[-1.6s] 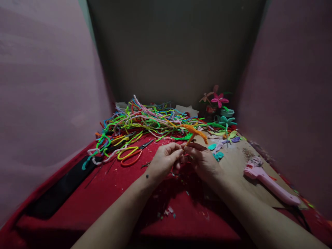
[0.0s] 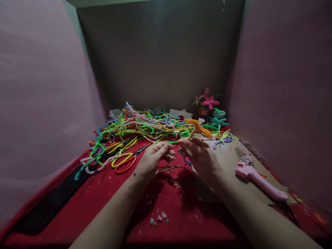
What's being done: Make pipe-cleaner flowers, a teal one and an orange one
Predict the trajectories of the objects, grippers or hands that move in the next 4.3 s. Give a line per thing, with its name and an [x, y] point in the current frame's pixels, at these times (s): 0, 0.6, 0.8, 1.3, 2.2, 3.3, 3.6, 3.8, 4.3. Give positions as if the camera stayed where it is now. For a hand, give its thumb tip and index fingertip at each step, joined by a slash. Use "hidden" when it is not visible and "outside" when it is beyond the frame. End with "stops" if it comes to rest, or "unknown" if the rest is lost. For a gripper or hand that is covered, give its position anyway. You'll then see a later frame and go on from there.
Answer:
orange pipe-cleaner flower: [197, 128] [193, 130] [189, 133] [187, 135] stops
left hand: [172, 147]/[174, 151] [183, 148]/[181, 147] [181, 152]/[181, 152] [178, 152]/[179, 156] [179, 151]/[177, 157] [179, 151]/[177, 159] stops
right hand: [185, 143]/[185, 144] [185, 142]/[184, 143] [181, 148]/[179, 149] [179, 148]/[176, 148] [179, 151]/[176, 147] [178, 151]/[175, 149] stops

